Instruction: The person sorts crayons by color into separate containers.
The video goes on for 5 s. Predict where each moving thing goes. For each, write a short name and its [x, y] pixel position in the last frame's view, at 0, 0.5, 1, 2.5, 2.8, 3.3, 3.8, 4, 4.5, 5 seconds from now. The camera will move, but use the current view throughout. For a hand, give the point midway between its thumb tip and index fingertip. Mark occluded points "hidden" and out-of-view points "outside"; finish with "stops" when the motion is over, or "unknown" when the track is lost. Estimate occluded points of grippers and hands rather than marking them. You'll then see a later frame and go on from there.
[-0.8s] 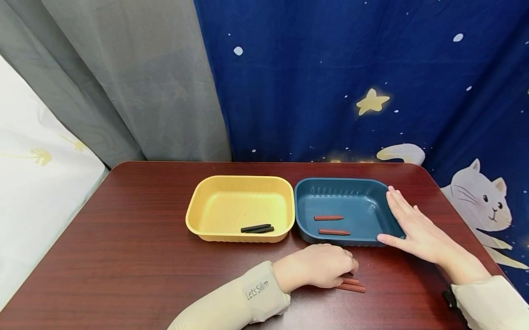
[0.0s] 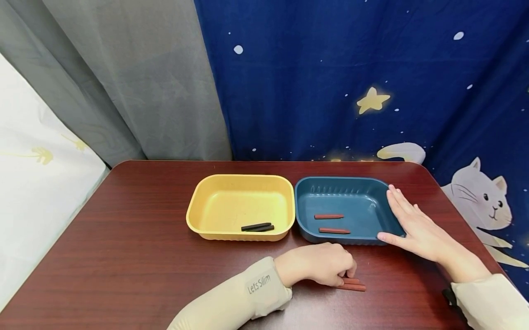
reddish-brown crayon: [350, 280] [349, 273] [346, 237] [335, 228] [329, 228] stops
left hand: [340, 285] [341, 275] [339, 239] [329, 224] [331, 227] [344, 248] [342, 287] [340, 293] [336, 290] [334, 283]

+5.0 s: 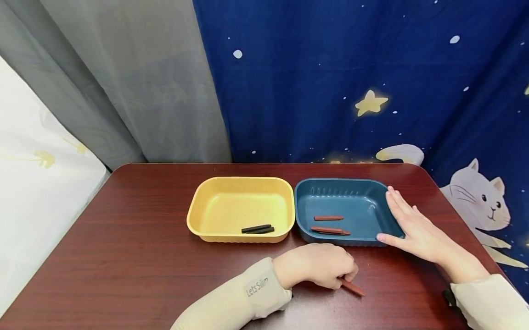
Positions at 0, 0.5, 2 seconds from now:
reddish-brown crayon: [350, 287] [356, 275] [331, 224]
left hand: [334, 284] [341, 273] [318, 223]

